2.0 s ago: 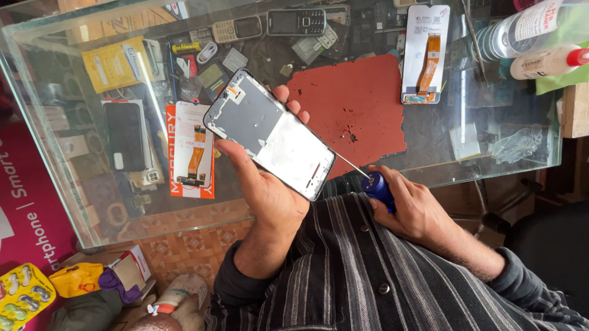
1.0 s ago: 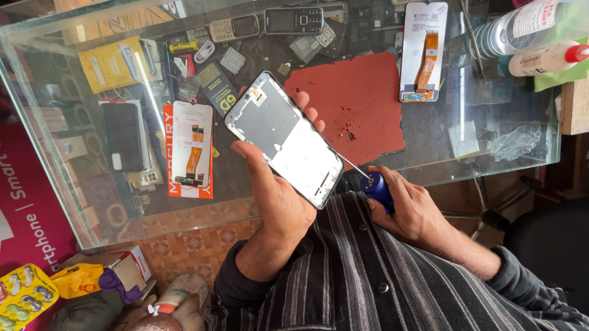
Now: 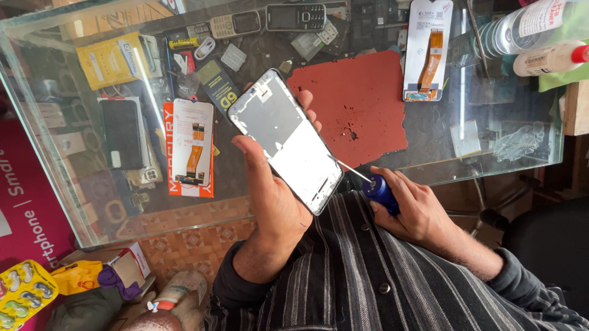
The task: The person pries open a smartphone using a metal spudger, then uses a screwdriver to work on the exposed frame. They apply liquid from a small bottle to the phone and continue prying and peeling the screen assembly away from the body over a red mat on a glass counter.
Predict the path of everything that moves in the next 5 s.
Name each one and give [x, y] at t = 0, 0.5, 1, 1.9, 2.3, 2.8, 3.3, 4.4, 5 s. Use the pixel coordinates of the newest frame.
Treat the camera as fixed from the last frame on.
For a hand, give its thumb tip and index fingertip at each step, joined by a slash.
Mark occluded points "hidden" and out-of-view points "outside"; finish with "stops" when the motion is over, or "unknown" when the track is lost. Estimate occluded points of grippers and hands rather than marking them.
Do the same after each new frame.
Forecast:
smartphone frame without screen: [286, 142] [312, 152] [328, 160] [318, 151] [322, 153] [335, 176] [336, 175] [340, 182] [348, 182]
blue electric screwdriver tool: [380, 192] [382, 188] [385, 185] [381, 187] [382, 186] [391, 173] [397, 172] [407, 162] [430, 157]
left hand: [233, 140]/[281, 92] [270, 140]/[308, 103] [295, 144]/[332, 114] [271, 164]/[311, 110] [278, 161]/[317, 111] [298, 168]/[334, 130] [300, 161]/[330, 117] [299, 159]/[337, 123] [332, 151]/[358, 118]
right hand: [374, 205]/[376, 166] [375, 201]/[381, 164] [377, 197]/[387, 160] [373, 199]/[388, 156] [376, 197]/[389, 154] [382, 185]/[400, 145] [386, 182]/[408, 138] [397, 172]/[419, 130] [424, 168]/[438, 121]

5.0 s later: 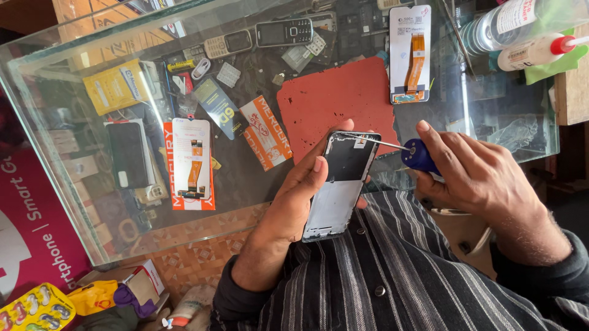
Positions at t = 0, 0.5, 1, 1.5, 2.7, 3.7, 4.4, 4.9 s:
smartphone frame without screen: [341, 186] [338, 194] [335, 201] [338, 199] [257, 140] [259, 137] [302, 139] [302, 139]
blue electric screwdriver tool: [421, 156] [424, 156] [449, 147] [423, 157] [370, 192] [385, 171] [457, 93] [488, 79]
left hand: [321, 156]/[347, 124] [326, 165]/[358, 140] [320, 170]/[358, 149] [324, 166]/[357, 145] [210, 181]/[190, 126] [218, 173]/[191, 124] [299, 121]/[290, 121] [302, 113]/[291, 113]
right hand: [418, 167]/[425, 121] [426, 175]/[426, 122] [443, 156]/[452, 106] [419, 180]/[421, 129] [374, 207]/[369, 163] [379, 187]/[375, 144] [434, 108]/[459, 76] [506, 66]/[549, 49]

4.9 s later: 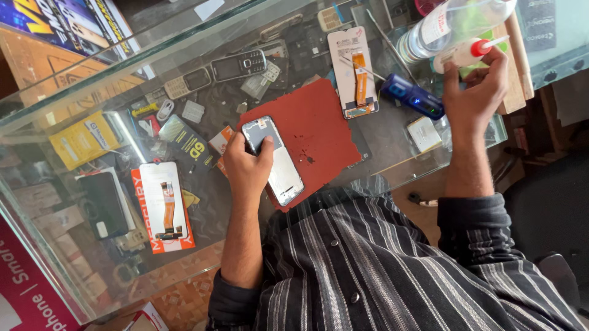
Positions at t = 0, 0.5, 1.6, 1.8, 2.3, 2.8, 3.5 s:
smartphone frame without screen: [273, 161] [282, 156] [279, 153] [268, 144] [265, 145] [264, 145] [272, 153]
small white bottle with red cap: [460, 56] [342, 129] [337, 168] [351, 185] [338, 195] [344, 185] [373, 14]
left hand: [269, 137]/[259, 138] [275, 132]/[268, 135] [272, 128]/[266, 123] [261, 127]/[251, 114] [255, 133]/[243, 119] [254, 132]/[242, 119] [267, 126]/[259, 123]
right hand: [447, 66]/[481, 46] [344, 140]/[346, 106] [340, 177]/[333, 150] [351, 195]/[346, 167] [339, 205]/[333, 176] [342, 195]/[342, 166] [363, 20]/outside

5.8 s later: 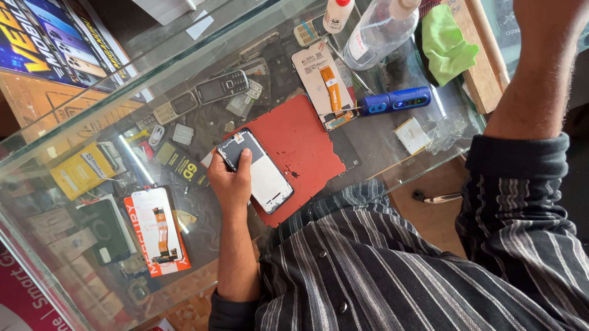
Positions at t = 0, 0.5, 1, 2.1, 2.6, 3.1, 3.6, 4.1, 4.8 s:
smartphone frame without screen: [256, 171] [256, 171] [256, 171] [267, 160] [266, 162] [267, 163] [269, 162] stops
thin metal prying tool: hidden hidden hidden hidden [397, 100] [318, 154] [380, 102] [362, 105] [295, 123]
left hand: [246, 147]/[239, 145] [246, 147]/[240, 145] [246, 150]/[240, 147] [258, 137]/[250, 134] [257, 139]/[252, 136] [258, 141]/[252, 138] stops

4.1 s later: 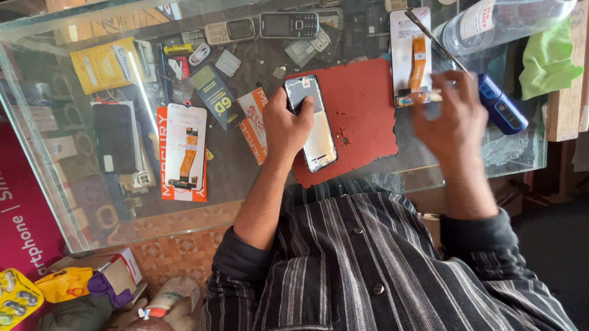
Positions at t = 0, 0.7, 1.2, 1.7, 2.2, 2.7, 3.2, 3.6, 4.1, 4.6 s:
thin metal prying tool: [425, 96] [354, 91] [323, 82] [321, 82] [330, 89] [343, 118] [347, 150] [346, 156] [341, 130] [330, 89]
white screen assembly with orange flex cable: [411, 56] [424, 71] stops
right hand: [422, 98]/[435, 79] [359, 98]/[355, 81] [331, 92]/[325, 77] [328, 92]/[324, 77] [333, 99]/[327, 83] [341, 134]/[334, 112] [348, 166]/[340, 144] [346, 176]/[343, 149] [340, 153]/[337, 123] [329, 104]/[325, 80]

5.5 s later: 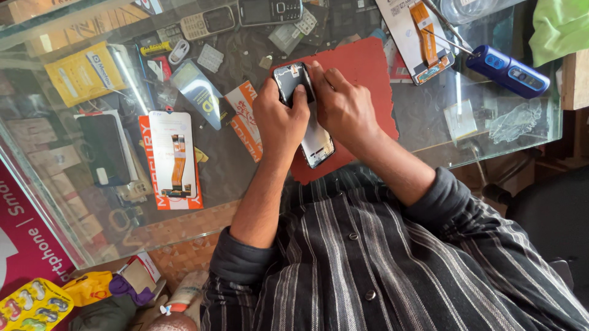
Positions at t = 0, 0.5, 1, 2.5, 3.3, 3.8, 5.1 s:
smartphone frame without screen: [304, 114] [305, 114] [305, 113] [300, 109] [283, 108] [284, 121] [290, 127]
thin metal prying tool: [321, 74] [325, 85] [328, 94] [338, 129] [345, 120] [334, 108] [335, 109]
left hand: [301, 86]/[291, 88] [302, 85]/[291, 89] [301, 85]/[291, 88] [296, 81]/[288, 81] [271, 97]/[248, 88] [274, 117]/[255, 120] [284, 123]/[264, 120]
right hand: [318, 93]/[315, 63] [322, 98]/[317, 71] [327, 101]/[319, 79] [343, 154]/[335, 123] [345, 124]/[345, 113] [336, 110]/[337, 107] [338, 116]/[339, 107]

